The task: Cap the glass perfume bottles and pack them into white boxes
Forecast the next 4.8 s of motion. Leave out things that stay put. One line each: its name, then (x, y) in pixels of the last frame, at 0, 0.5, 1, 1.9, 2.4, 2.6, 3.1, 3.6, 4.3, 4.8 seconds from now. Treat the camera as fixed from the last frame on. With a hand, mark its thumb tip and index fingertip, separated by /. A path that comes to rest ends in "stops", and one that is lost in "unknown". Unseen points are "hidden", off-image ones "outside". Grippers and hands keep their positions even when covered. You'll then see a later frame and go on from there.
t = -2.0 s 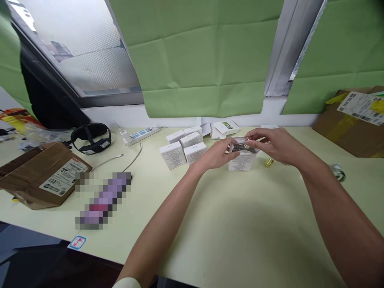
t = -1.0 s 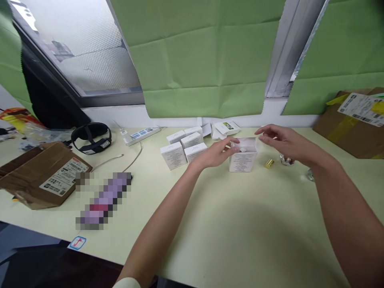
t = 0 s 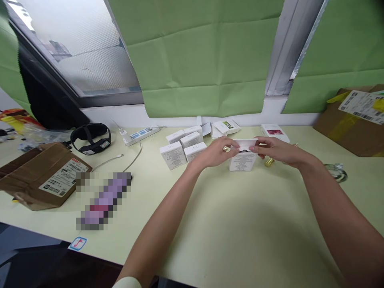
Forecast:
white perfume box with printed text: (243, 158) (243, 158) (243, 158) (242, 160) (242, 161) (242, 160) (243, 159) (249, 159) (249, 157) (234, 158)
left hand: (239, 150)/(240, 151) (237, 149)/(238, 144) (237, 149)/(240, 146) (236, 149)/(246, 148) (239, 152)/(246, 148) (240, 152)/(244, 146) (241, 151)/(245, 147) (247, 160)/(250, 146) (243, 160)/(251, 147) (219, 155)/(236, 145)
right hand: (251, 150)/(250, 151) (251, 146)/(247, 143) (252, 146)/(244, 145) (251, 152)/(244, 147) (251, 151)/(244, 147) (252, 150)/(243, 146) (251, 150)/(244, 148) (250, 150)/(243, 145) (279, 119)/(280, 117) unknown

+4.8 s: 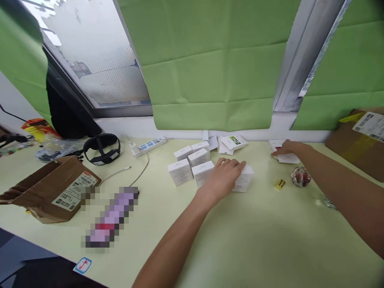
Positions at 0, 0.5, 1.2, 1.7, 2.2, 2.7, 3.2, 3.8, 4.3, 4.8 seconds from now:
white perfume box with printed text: (244, 179) (237, 177) (229, 174) (229, 174) (229, 174) (232, 178) (203, 193) (182, 189) (178, 187) (178, 187)
white perfume box with pink picture: (285, 148) (284, 143) (268, 199) (269, 206) (267, 210) stops
round glass perfume bottle: (301, 177) (301, 177) (301, 177) (301, 177) (301, 177) (301, 177) (301, 177) (301, 177) (301, 177) (276, 179)
left hand: (229, 175)/(246, 166) (255, 171)/(254, 146) (255, 203)/(245, 189) (264, 216)/(251, 191) (270, 233)/(262, 197) (232, 171)/(236, 165) (202, 189)/(207, 180) (189, 177)/(192, 166) (244, 173)/(243, 166) (245, 174)/(248, 170)

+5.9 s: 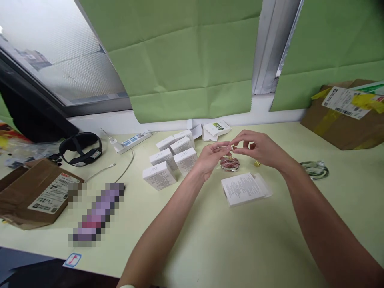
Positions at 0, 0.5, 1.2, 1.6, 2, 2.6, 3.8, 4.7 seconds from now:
round glass perfume bottle: (230, 163) (229, 163) (230, 165) (232, 164) (232, 163) (232, 163) (227, 163) (222, 158)
small gold spray nozzle: (232, 147) (232, 148) (230, 151) (232, 153) (231, 154) (230, 154) (226, 154) (221, 152)
left hand: (235, 146)/(235, 143) (232, 149)/(234, 140) (233, 153)/(233, 149) (235, 157)/(233, 154) (235, 157)/(233, 154) (234, 158)/(231, 156) (234, 169)/(232, 148) (224, 159)/(228, 140)
right hand: (233, 149)/(229, 146) (236, 149)/(231, 149) (233, 149)/(230, 150) (231, 151)/(234, 154) (228, 153)/(232, 156) (228, 153)/(231, 157) (236, 168)/(231, 148) (226, 159)/(220, 149)

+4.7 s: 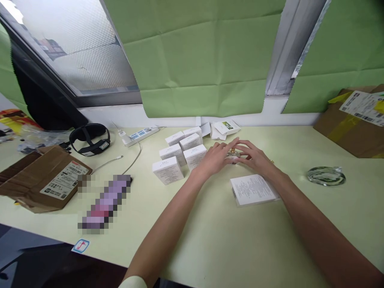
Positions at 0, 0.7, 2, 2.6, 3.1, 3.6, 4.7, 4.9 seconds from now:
round glass perfume bottle: (232, 157) (233, 157) (238, 160) stops
gold bottle cap: (271, 164) (271, 164) (254, 145) (234, 150) (238, 152) (238, 152) hidden hidden
plain white cardboard insert: (218, 133) (218, 133) (218, 133) (218, 133) (224, 131) (220, 133) (287, 147) (283, 147)
left hand: (234, 159)/(239, 140) (225, 158)/(237, 142) (234, 161)/(232, 146) (234, 162)/(235, 148) (224, 136)/(221, 130) (219, 133)/(214, 132) (257, 151)/(263, 156) (256, 149)/(262, 154)
right hand: (236, 159)/(230, 148) (237, 155)/(232, 151) (255, 140)/(251, 140) (238, 150)/(236, 151) (272, 131)/(268, 130) (275, 132)/(269, 133) (302, 125)/(274, 132) (284, 135)/(267, 139)

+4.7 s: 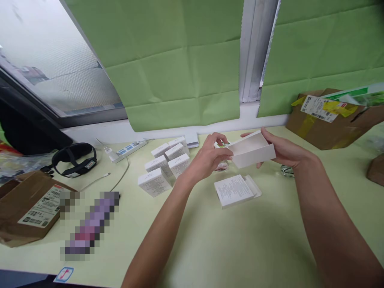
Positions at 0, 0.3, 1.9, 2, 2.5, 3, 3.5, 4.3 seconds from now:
white perfume box with pink picture: (235, 190) (235, 190) (227, 184) (228, 187) (227, 186) (225, 185) (227, 187) (228, 186)
plain white cardboard insert: (251, 150) (248, 150) (226, 146) (225, 153) (217, 159) (215, 158) (216, 163) (221, 159)
left hand: (229, 156)/(234, 159) (228, 154)/(234, 157) (226, 185)/(224, 171) (226, 186)/(220, 171) (226, 184)/(215, 167) (223, 179)/(213, 165) (220, 176)/(216, 166) (222, 179)/(217, 165)
right hand: (262, 130)/(244, 136) (250, 139)/(239, 143) (234, 153)/(226, 140) (234, 161)/(226, 151) (228, 170)/(220, 161) (223, 171)/(222, 167) (229, 176)/(228, 175) (232, 165)/(233, 164)

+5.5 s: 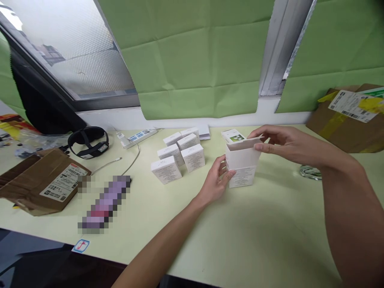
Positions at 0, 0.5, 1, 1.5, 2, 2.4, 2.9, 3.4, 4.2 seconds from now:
white perfume box with pink picture: (242, 176) (243, 177) (243, 175) (242, 175) (242, 172) (238, 172) (233, 175) stops
round glass perfume bottle: hidden hidden hidden hidden (233, 155) (235, 153) (249, 144) (238, 147) (234, 159)
gold bottle cap: hidden (235, 149) (235, 149) (235, 149) (235, 149) (235, 149) (255, 131) (249, 130) (237, 145)
plain white cardboard insert: (243, 154) (244, 160) (243, 165) (242, 165) hidden hidden hidden hidden hidden
left hand: (236, 171)/(232, 157) (238, 174)/(235, 157) (238, 174)/(235, 158) (235, 171)/(232, 156) (238, 177)/(238, 169) (234, 174)/(231, 159) (228, 167)/(224, 155) (232, 170)/(226, 155) (233, 172)/(225, 153)
right hand: (255, 149)/(248, 141) (251, 158)/(248, 156) (242, 165)/(243, 167) (243, 159)/(241, 155) (247, 143)/(243, 145) (240, 161)/(234, 157) (250, 141)/(252, 142) (244, 146)/(246, 147) (237, 161)/(238, 160)

